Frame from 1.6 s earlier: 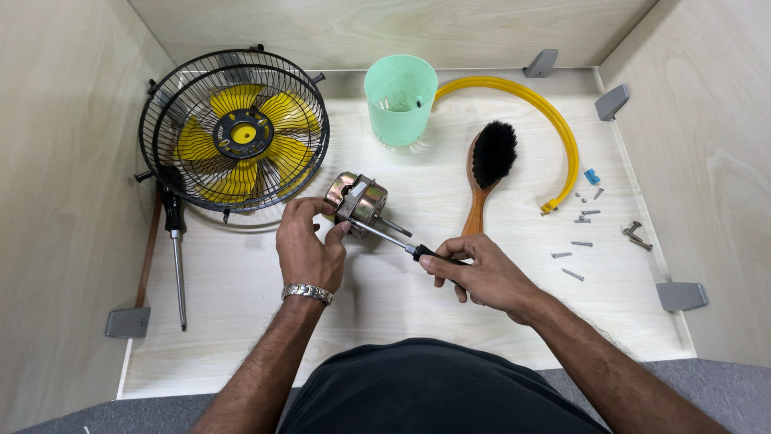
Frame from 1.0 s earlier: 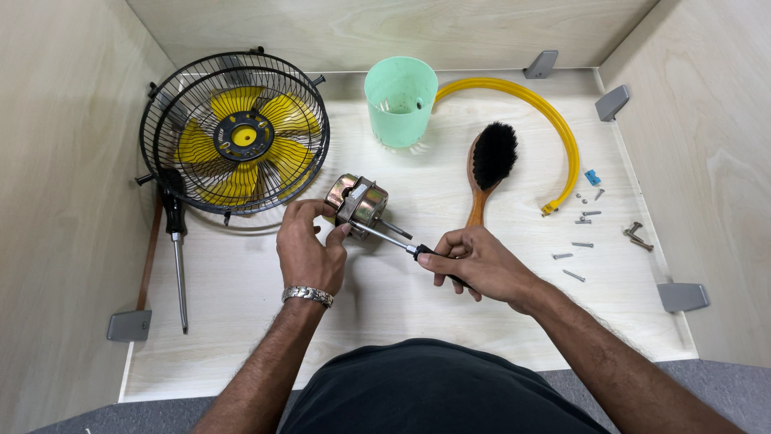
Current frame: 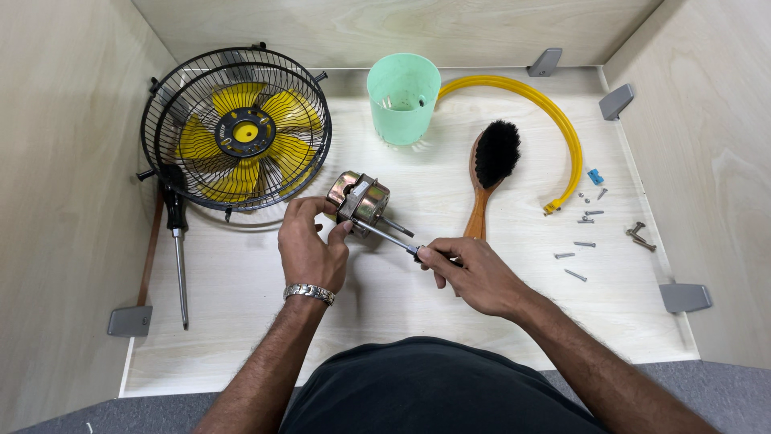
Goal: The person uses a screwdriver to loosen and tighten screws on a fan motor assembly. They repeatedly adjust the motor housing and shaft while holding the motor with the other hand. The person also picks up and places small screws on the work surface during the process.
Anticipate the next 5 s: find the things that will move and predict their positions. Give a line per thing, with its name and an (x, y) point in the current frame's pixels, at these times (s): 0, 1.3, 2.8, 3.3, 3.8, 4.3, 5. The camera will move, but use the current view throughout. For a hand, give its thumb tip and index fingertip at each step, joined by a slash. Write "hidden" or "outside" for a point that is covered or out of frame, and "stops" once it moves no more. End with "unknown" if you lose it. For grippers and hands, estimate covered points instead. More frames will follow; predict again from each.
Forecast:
short black-handled screwdriver: (416, 251) (415, 255) (413, 257) (411, 261) (417, 245) (409, 245) (404, 261)
left hand: (345, 227)/(333, 211) (344, 227)/(333, 213) (344, 224)/(332, 210) (346, 224)/(331, 210) (374, 237)/(324, 197) (366, 235)/(326, 201) (365, 234)/(326, 198)
right hand: (420, 251)/(424, 275) (412, 269)/(426, 281) (411, 255)/(424, 283) (406, 265)/(413, 292) (418, 260)/(431, 260) (406, 256)/(426, 279) (411, 255)/(400, 290)

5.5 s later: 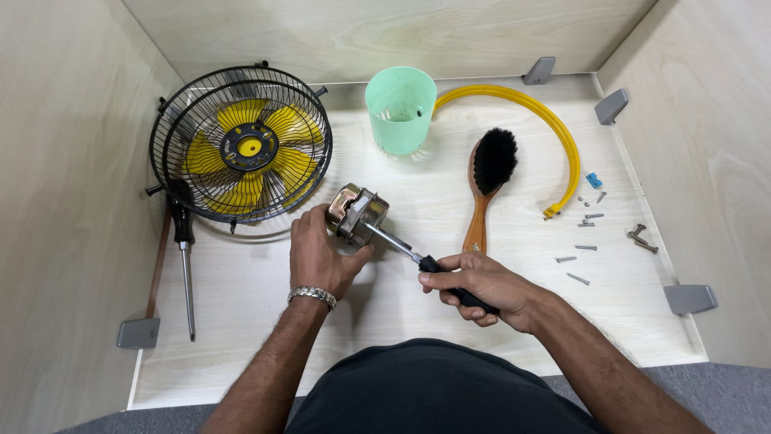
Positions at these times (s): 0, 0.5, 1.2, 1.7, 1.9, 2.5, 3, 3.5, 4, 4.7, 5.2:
metal fan motor: (357, 215) (358, 222) (361, 238) (357, 239) (358, 239) (363, 235) stops
short black-handled screwdriver: (424, 262) (446, 250) (441, 223) (406, 213) stops
long silver screw: (585, 247) (585, 247) (585, 247) (585, 247) (585, 247) (594, 247) (600, 248) (527, 249) (398, 253) (384, 254) (380, 258)
left hand: (368, 252)/(328, 215) (373, 247)/(334, 218) (378, 277)/(335, 225) (374, 272)/(336, 235) (373, 271)/(335, 235) (387, 263)/(344, 242) (396, 259)/(348, 244) (395, 266)/(350, 243) (376, 272)/(343, 259) (376, 275)/(350, 265) (372, 275)/(349, 267)
right hand: (420, 277)/(429, 294) (437, 271)/(445, 282) (435, 263)/(452, 232) (421, 261)/(428, 249) (452, 253)/(455, 252) (578, 249)/(584, 242) (595, 255)/(598, 254) (524, 254)/(526, 244) (411, 248)/(419, 236) (401, 250)/(409, 238) (394, 257)/(402, 245)

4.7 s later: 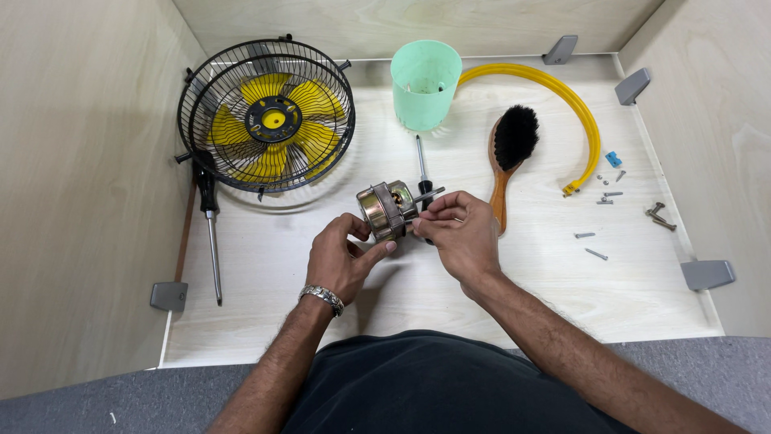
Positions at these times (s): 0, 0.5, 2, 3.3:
right hand: (419, 223)/(428, 211) (412, 229)/(421, 217) (417, 210)/(419, 206) (413, 225)/(408, 202)

